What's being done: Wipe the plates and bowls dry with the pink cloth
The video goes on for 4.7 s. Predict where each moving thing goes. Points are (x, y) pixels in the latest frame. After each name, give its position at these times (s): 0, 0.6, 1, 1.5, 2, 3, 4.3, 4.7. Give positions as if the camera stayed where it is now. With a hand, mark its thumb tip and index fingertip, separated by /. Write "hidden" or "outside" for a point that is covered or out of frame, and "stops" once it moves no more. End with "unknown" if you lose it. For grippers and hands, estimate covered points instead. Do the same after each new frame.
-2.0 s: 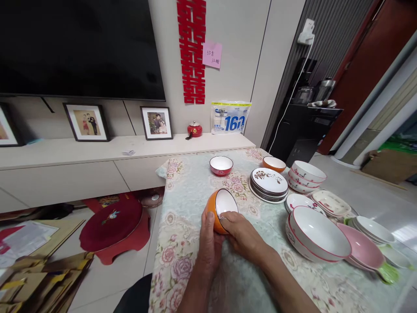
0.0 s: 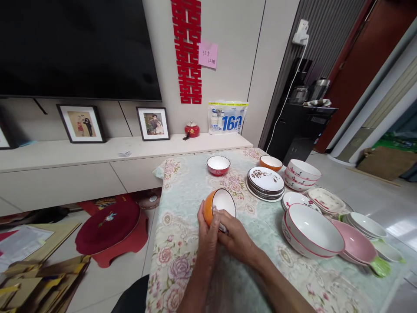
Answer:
orange bowl with white inside: (220, 209) (219, 209) (221, 208) (229, 216) (229, 216) (217, 213) (227, 215) (224, 218)
pink cloth: (222, 226) (219, 230) (221, 223) (224, 216) (225, 217) (242, 208) (249, 208) (236, 210)
left hand: (214, 212)/(205, 202) (211, 211)/(206, 201) (214, 212)/(206, 202) (220, 215)/(218, 202) (220, 216)/(218, 202) (201, 212)/(207, 202) (235, 237)/(233, 238) (232, 228)/(227, 231)
right hand: (218, 232)/(207, 225) (219, 235)/(206, 227) (220, 232)/(208, 224) (222, 220)/(216, 220) (223, 222)/(216, 215) (238, 202)/(234, 197) (252, 195)/(241, 195) (229, 217)/(229, 209)

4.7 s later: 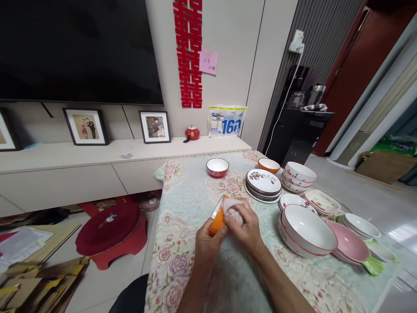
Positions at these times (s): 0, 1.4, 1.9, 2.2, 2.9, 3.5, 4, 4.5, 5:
orange bowl with white inside: (221, 217) (232, 221) (234, 220) (231, 215) (238, 223) (228, 225) (240, 224) (224, 228) (241, 222)
pink cloth: (233, 210) (242, 197) (244, 198) (220, 223) (246, 202) (231, 209) (247, 197) (222, 218) (248, 194)
left hand: (229, 227)/(224, 229) (225, 223)/(225, 220) (235, 236)/(232, 220) (237, 231)/(232, 224) (239, 235)/(233, 232) (239, 234)/(232, 229) (242, 241)/(235, 232) (240, 237)/(234, 220) (240, 242)/(235, 233)
right hand: (226, 216)/(226, 209) (241, 195)/(242, 202) (241, 199)/(243, 203) (227, 225)/(220, 229) (245, 196)/(246, 202) (233, 214)/(227, 215) (246, 195)/(245, 201) (228, 223)/(220, 225) (247, 195)/(243, 199)

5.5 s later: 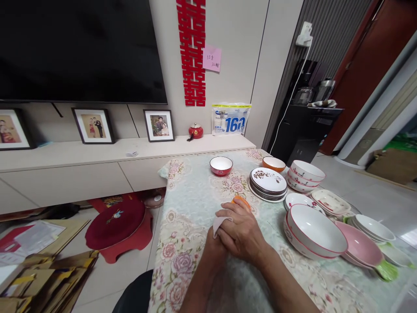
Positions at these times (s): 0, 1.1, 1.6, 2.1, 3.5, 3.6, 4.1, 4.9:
orange bowl with white inside: hidden hidden (244, 216) hidden (232, 215) (232, 216) (230, 218) (223, 216)
pink cloth: (219, 224) (221, 224) (253, 195) (224, 216) (250, 203) (249, 203) (248, 206) (242, 211)
right hand: (223, 226)/(219, 228) (228, 226)/(221, 228) (253, 194)/(250, 199) (228, 220)/(222, 221) (244, 210)/(242, 199) (243, 210)/(241, 199) (242, 206)/(243, 198) (243, 203)/(241, 206)

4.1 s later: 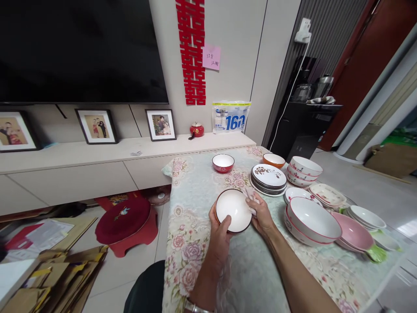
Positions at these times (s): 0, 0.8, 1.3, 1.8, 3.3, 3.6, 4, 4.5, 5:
orange bowl with white inside: (233, 210) (227, 208) (230, 207) (225, 207) stops
pink cloth: (250, 199) (245, 204) (231, 211) (226, 226) hidden hidden (226, 221) (229, 222) (230, 222)
left hand: (230, 214)/(218, 202) (226, 212)/(210, 199) (231, 215)/(215, 199) (217, 211)/(208, 200) (222, 211)/(208, 202) unknown
right hand: (245, 199)/(245, 192) (245, 196)/(243, 199) (230, 215)/(224, 210) (229, 233)/(214, 225) (224, 224)/(217, 225) (228, 228)/(216, 224) (222, 226)/(214, 221) (222, 226)/(218, 223) (222, 226)/(220, 226)

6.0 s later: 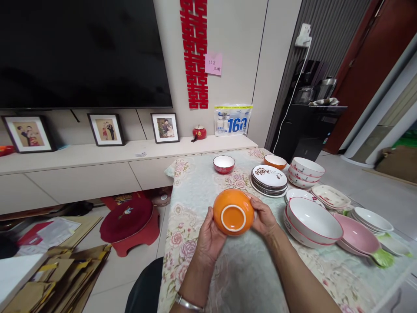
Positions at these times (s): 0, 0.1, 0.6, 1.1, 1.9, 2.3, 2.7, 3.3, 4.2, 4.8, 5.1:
orange bowl with white inside: (233, 212) (232, 211) (230, 210) (230, 213) (235, 218) (229, 218) (234, 217) (237, 215) (223, 217) (237, 213) (240, 222)
pink cloth: (250, 197) (244, 192) (248, 199) (241, 203) (243, 201) (232, 206) (241, 199) (252, 199) (230, 217) (251, 198) (255, 198)
left hand: (213, 206)/(219, 204) (212, 206)/(217, 203) (221, 212)/(219, 218) (229, 215)/(224, 221) (232, 219)/(226, 226) (229, 216)/(224, 223) (228, 216)/(222, 225) (220, 213)/(223, 213) (228, 217)/(223, 224) (224, 218)/(226, 217) (230, 219)/(228, 221)
right hand: (248, 201)/(240, 196) (247, 198)/(242, 192) (252, 191)/(245, 192) (242, 202)/(240, 198) (243, 196)/(239, 196) (237, 205)/(232, 200) (245, 199)/(239, 195) (250, 190)/(248, 198) (229, 214)/(224, 211) (250, 190)/(243, 196) (251, 192)/(251, 198)

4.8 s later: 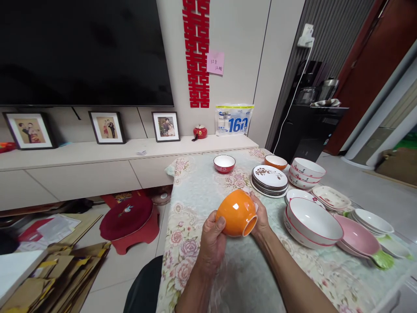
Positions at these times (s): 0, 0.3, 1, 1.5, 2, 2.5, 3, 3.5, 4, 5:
orange bowl with white inside: (237, 213) (240, 222) (227, 207) (235, 212) (240, 222) (220, 218) (234, 213) (237, 223) (232, 222) (233, 223)
pink cloth: (251, 197) (255, 198) (219, 215) (251, 196) (252, 195) (227, 217) (251, 197) (249, 196) (244, 203) (247, 203)
left hand: (224, 217)/(226, 216) (230, 218)/(228, 221) (225, 216)/(222, 217) (225, 218)/(224, 217) (232, 221)/(228, 223) (229, 218)/(223, 221) (228, 220)/(225, 217) (229, 220)/(227, 223) (233, 221)/(227, 225) (234, 224)/(227, 228)
right hand: (250, 190)/(243, 196) (251, 192)/(251, 197) (225, 218)/(216, 211) (248, 192)/(244, 191) (251, 193)/(249, 192) (231, 215)/(221, 208) (248, 193)/(245, 191) (248, 194)/(247, 193) (241, 201)/(237, 199) (242, 201)/(240, 197)

